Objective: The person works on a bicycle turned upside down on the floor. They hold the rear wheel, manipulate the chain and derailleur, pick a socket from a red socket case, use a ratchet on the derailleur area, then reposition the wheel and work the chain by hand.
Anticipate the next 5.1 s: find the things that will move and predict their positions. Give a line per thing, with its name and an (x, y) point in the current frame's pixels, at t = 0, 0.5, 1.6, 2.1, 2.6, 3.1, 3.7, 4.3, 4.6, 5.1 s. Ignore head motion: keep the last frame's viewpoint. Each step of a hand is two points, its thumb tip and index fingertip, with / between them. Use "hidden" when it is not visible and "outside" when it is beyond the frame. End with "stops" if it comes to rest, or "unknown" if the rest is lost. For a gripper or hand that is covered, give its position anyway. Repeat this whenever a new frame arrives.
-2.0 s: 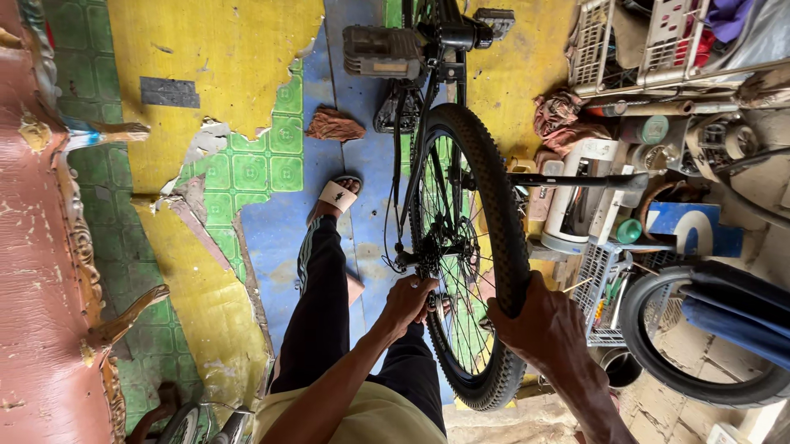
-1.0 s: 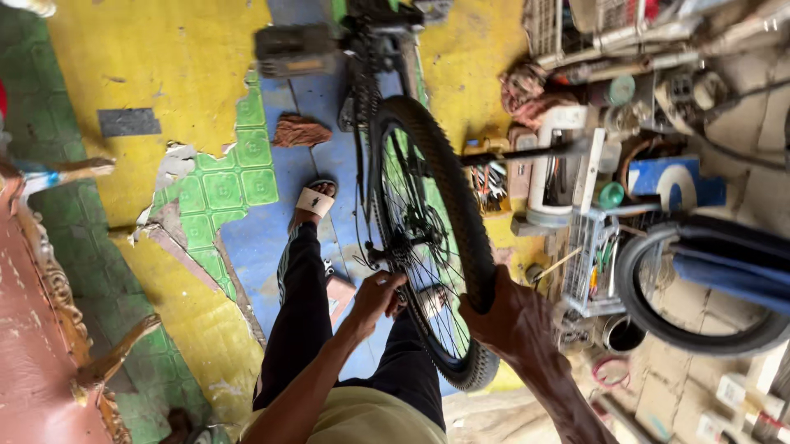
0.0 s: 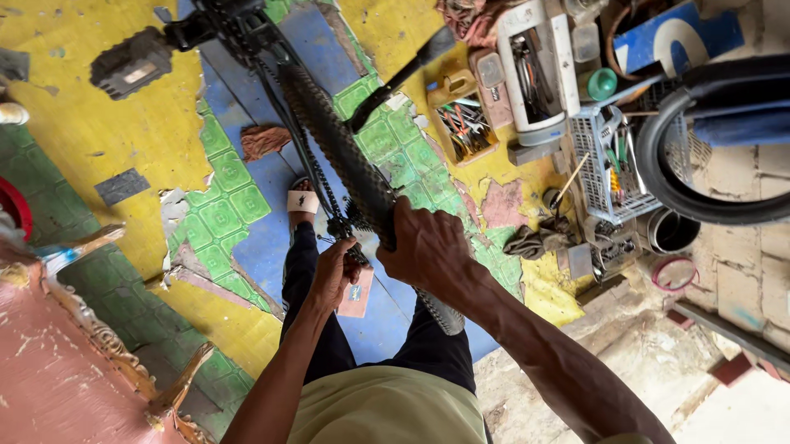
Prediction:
bicycle rear wheel with knobby tire: (368, 200) (369, 203) (340, 231) (334, 236) (335, 234) (340, 240) (341, 251) (350, 248) (352, 237) (322, 233)
black rear derailleur with chain: (346, 239) (345, 240) (325, 245) stops
left hand: (352, 241)/(357, 248) (348, 243)/(353, 253) (340, 243)/(349, 255) (345, 242)/(351, 256) (345, 246)/(354, 254) (343, 246)/(353, 251) (339, 247)/(348, 252) (343, 252)/(349, 260) (345, 255)/(347, 264) (349, 259)/(349, 264)
right hand: (388, 243)/(405, 220) (380, 240)/(396, 212) (375, 285)/(407, 264) (369, 300)/(395, 274) (377, 300)/(402, 276) (383, 318)/(405, 295) (381, 290)/(410, 272) (400, 280)/(430, 259) (403, 245)/(423, 221) (345, 221)/(372, 203)

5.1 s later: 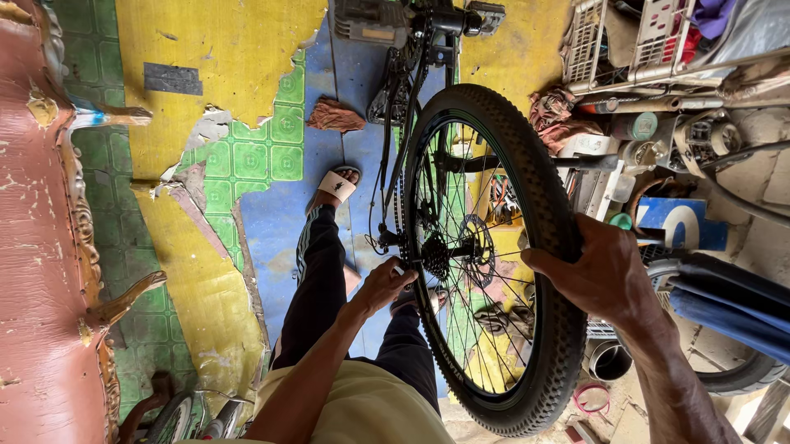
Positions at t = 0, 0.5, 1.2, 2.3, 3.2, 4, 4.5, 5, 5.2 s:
bicycle rear wheel with knobby tire: (489, 254) (465, 228) (462, 226) (472, 225) (477, 223) (481, 220) (482, 222) (480, 219) (472, 218)
left hand: (419, 272)/(407, 274) (420, 275)/(404, 266) (420, 277)/(402, 264) (415, 276)/(400, 247) (414, 279)/(390, 221) (421, 268)/(397, 225) (413, 245)/(406, 229) (412, 257)/(397, 232) (416, 261)/(399, 234)
right hand: (531, 258)/(551, 254) (504, 250)/(528, 249) (501, 270)/(524, 262) (513, 270)/(534, 255) (515, 267)/(538, 263) (529, 256)/(549, 249) (527, 254)/(548, 248) (524, 254)/(543, 254) (505, 261)/(528, 264)

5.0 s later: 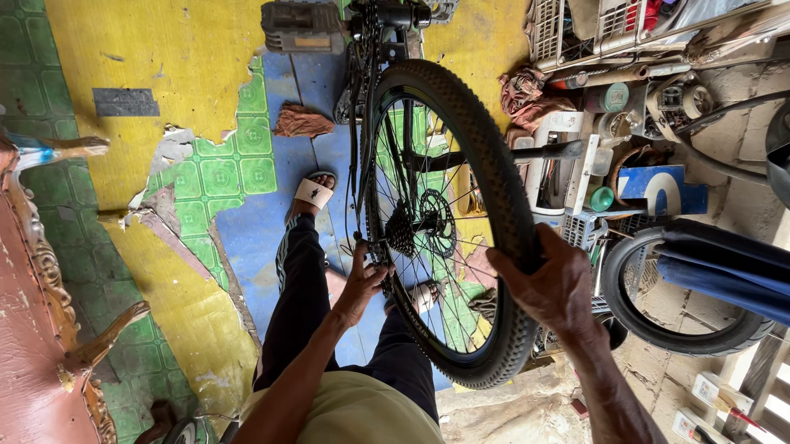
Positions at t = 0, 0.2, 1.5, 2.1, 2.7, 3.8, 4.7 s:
bicycle rear wheel with knobby tire: (447, 223) (438, 223) (427, 223) (430, 231) (421, 228) (415, 233) (430, 242)
right hand: (494, 255)/(515, 252) (476, 265)/(500, 265) (459, 279)/(486, 270) (464, 287)/(486, 279) (453, 293)/(476, 279) (450, 309)/(476, 292) (455, 322)/(484, 310)

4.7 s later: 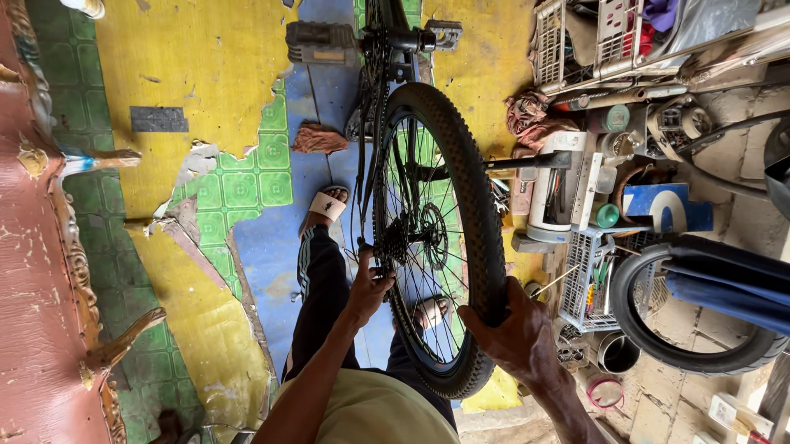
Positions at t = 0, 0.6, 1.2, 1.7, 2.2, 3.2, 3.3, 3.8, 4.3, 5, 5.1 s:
bicycle rear wheel with knobby tire: (441, 238) (440, 233) (449, 231) (438, 224) (440, 232) (455, 245) (457, 255) (464, 292) (476, 329) (456, 355) (466, 363)
left hand: (395, 273)/(378, 243) (395, 274)/(376, 246) (397, 272)/(379, 244) (399, 270)/(377, 240) (394, 269)/(378, 241) (396, 271)/(377, 240) (397, 272)/(376, 240) (404, 269)/(380, 238) (413, 261)/(392, 240) stops
right hand: (464, 312)/(492, 303) (464, 303)/(490, 290) (469, 299)/(499, 297) (459, 300)/(487, 292) (473, 313)/(500, 299) (499, 319)/(523, 306) (499, 329)/(524, 316) (498, 380)/(525, 357) (522, 428)/(537, 400) outside/(528, 433) outside/(538, 430)

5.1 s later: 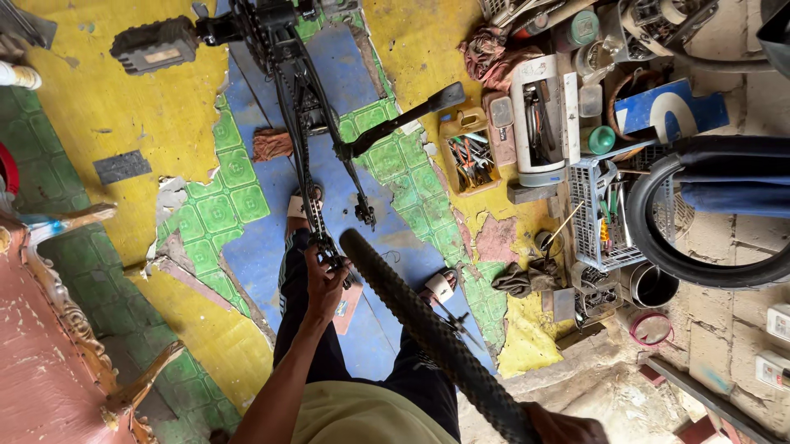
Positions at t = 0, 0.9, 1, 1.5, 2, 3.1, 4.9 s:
bicycle rear wheel with knobby tire: (438, 338) (479, 238) (472, 234) (451, 220) (460, 239) (454, 265) (395, 311)
left hand: (351, 253)/(329, 232) (334, 268)/(302, 246) (324, 264)/(295, 246) (254, 205)/(247, 190) (227, 189)/(223, 175) (304, 212)/(320, 202) (378, 152)/(396, 142)
right hand: (518, 426)/(524, 394) (492, 275)/(508, 259) (492, 260)/(504, 249) (457, 256)/(480, 247) (465, 273)/(483, 266) (455, 309)/(473, 299) (385, 381)/(403, 374)

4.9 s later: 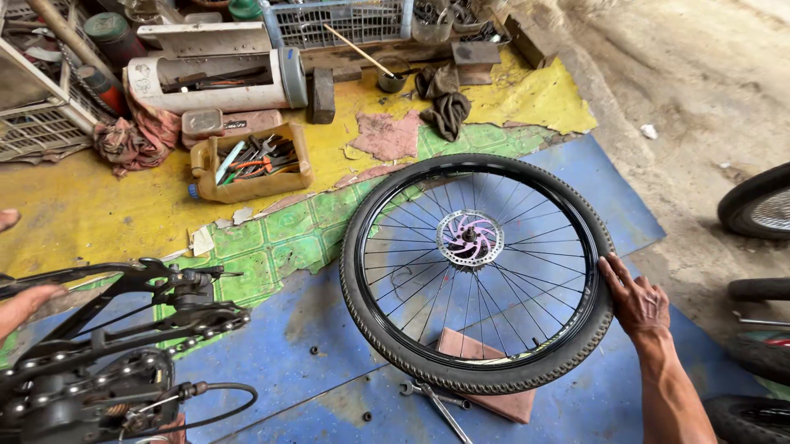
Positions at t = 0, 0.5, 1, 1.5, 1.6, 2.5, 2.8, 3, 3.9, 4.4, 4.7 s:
faded red socket case: (486, 376) (486, 376) (486, 376) (486, 376) (486, 376) (516, 433) (518, 437) (521, 430) outside (298, 416) (298, 413)
right hand: (615, 284)/(593, 247) (616, 305)/(632, 257) (576, 314)/(563, 326) (588, 325)/(589, 328) (547, 361)/(582, 353) (484, 426)/(538, 437) (503, 415)/outside (504, 415)/(530, 438) outside/(416, 412) (314, 417)/(322, 400) (312, 411)/(316, 402)

